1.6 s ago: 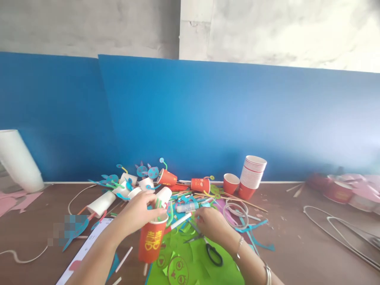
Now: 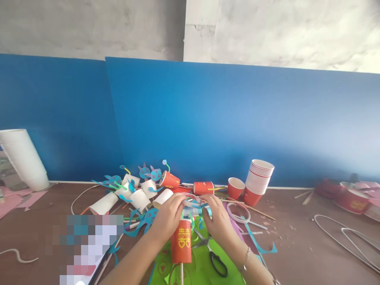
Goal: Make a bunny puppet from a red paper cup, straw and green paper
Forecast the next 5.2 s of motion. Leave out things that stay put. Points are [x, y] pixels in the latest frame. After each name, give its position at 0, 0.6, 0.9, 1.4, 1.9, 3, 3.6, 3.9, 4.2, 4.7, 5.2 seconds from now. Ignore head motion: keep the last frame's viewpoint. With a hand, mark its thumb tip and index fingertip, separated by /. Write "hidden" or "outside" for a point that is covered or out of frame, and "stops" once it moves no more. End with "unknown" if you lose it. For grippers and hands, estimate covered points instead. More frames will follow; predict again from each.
white strip of tape: [192, 197] [193, 198] [192, 201] [190, 192] [193, 202] [194, 203] [210, 195] hidden hidden hidden hidden
thin blue paper strip: hidden [215, 240] [208, 223] [203, 237] hidden hidden hidden hidden hidden hidden hidden
left hand: [181, 203]/[189, 198] [179, 201]/[186, 198] [184, 206]/[191, 202] [181, 201]/[184, 199] [183, 200]/[188, 194] [189, 208]/[192, 210] [170, 185]/[170, 185] [179, 200]/[178, 203] [183, 204]/[179, 210] [182, 206]/[179, 211] [180, 207]/[180, 209]
right hand: [206, 211]/[197, 199] [205, 204]/[208, 208] [201, 209]/[204, 210] [209, 236]/[208, 240] [202, 205]/[197, 208] [198, 209]/[194, 212] [214, 200]/[212, 206] [232, 215]/[228, 216] [193, 202]/[192, 209] [184, 208]/[184, 215] [182, 208]/[183, 213]

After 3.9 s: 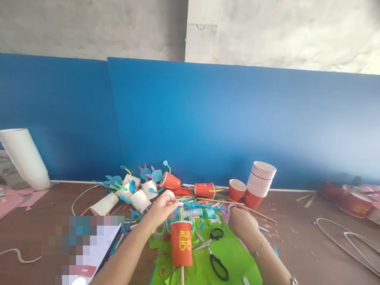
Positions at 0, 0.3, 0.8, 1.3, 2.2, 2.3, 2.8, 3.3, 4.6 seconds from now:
red paper cup with straws: [182, 243] [182, 243] [181, 244] [182, 244] [183, 242] [184, 242] [187, 243] [183, 244] [186, 230]
left hand: [180, 202]/[179, 205] [183, 206]/[180, 212] [182, 207]/[180, 213] [181, 209]/[180, 211] [186, 207]/[182, 209] [187, 207]/[183, 210] [189, 206]/[180, 202] [190, 213]/[182, 216] [184, 208]/[184, 212]
right hand: [233, 218]/[229, 218] [194, 204]/[193, 211] [184, 209]/[185, 216] [183, 209]/[184, 214] [184, 207]/[187, 214] [184, 207]/[188, 214] [186, 207]/[190, 213] [185, 214]/[187, 218] [191, 198]/[190, 198]

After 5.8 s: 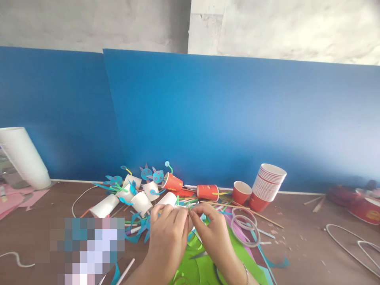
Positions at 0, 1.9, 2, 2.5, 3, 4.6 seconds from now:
red paper cup with straws: hidden [165, 238] [166, 241] [172, 258] [173, 258] [182, 249]
green paper bunny face: hidden hidden hidden [192, 217] [191, 220] [184, 203]
left hand: [186, 214]/[190, 217] [179, 207]/[176, 208] [181, 210]/[177, 214] [186, 230]/[191, 230] [187, 233]/[192, 231] [190, 213]/[186, 213]

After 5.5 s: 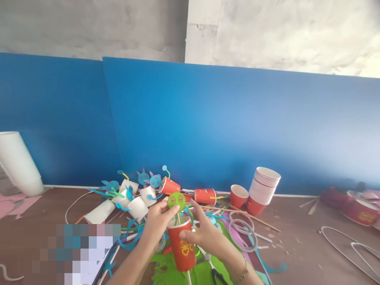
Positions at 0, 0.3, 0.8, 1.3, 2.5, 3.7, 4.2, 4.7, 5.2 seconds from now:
red paper cup with straws: [183, 245] [184, 243] [183, 241] [183, 224] [171, 215] [172, 208] stops
black-handled scissors: [212, 267] [212, 267] [212, 267] [212, 267] [211, 252] [216, 227] [215, 231] [215, 231] [215, 228]
green paper bunny face: [176, 202] [177, 205] [174, 204] [191, 189] [179, 182] [189, 193] [194, 202] [192, 201] [189, 197]
left hand: [181, 206]/[181, 205] [184, 207]/[184, 205] [182, 207]/[182, 206] [187, 218]/[176, 193] [177, 205]/[172, 192] [178, 217]/[172, 188] [179, 223]/[177, 190] [178, 223]/[177, 191] [176, 221]/[172, 191]
right hand: [181, 234]/[190, 201] [179, 242]/[190, 202] unknown

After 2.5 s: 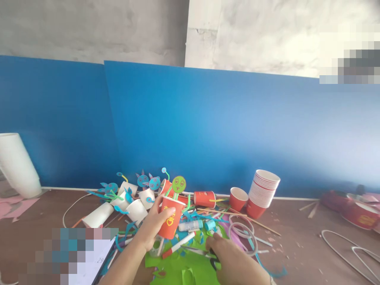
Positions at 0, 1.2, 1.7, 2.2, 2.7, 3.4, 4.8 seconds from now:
red paper cup with straws: [170, 218] [171, 211] [173, 215] [172, 215] [171, 213] [172, 216] [178, 228]
black-handled scissors: [211, 256] [215, 230] [214, 234] [214, 234] [214, 231] [213, 236] [214, 232]
green paper bunny face: [179, 184] [188, 195] [193, 205] [192, 204] [188, 200] [192, 206] [199, 217]
left hand: [176, 207]/[172, 195] [177, 220]/[171, 190] [178, 226]/[176, 192] [177, 226]/[176, 193] [175, 224]/[171, 193] [175, 228]/[174, 194] [179, 246]/[182, 202]
right hand: [226, 275]/[208, 255] [207, 232]/[207, 226] [205, 237]/[204, 234] [206, 235]/[206, 237] [207, 235]/[207, 234] [204, 240]/[204, 239] [203, 231]/[195, 220]

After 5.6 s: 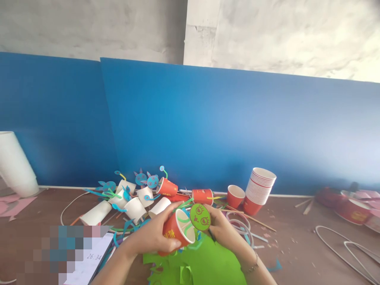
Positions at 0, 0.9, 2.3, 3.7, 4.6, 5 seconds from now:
red paper cup with straws: [178, 229] [171, 219] [177, 240] [184, 252] [157, 234] [156, 239]
black-handled scissors: [211, 232] [210, 221] [204, 257] stops
green paper bunny face: [200, 217] [190, 199] [175, 201] [180, 209] [159, 195] [160, 197]
left hand: [176, 247]/[183, 204] [176, 228]/[173, 193] [179, 227]/[171, 213] [185, 217]/[187, 212] [163, 199]/[165, 197] [164, 202]/[165, 197]
right hand: [199, 227]/[190, 214] [206, 228]/[206, 220] [190, 216]/[194, 222] [193, 211]/[195, 214] [167, 265]/[160, 273] [165, 271]/[159, 270]

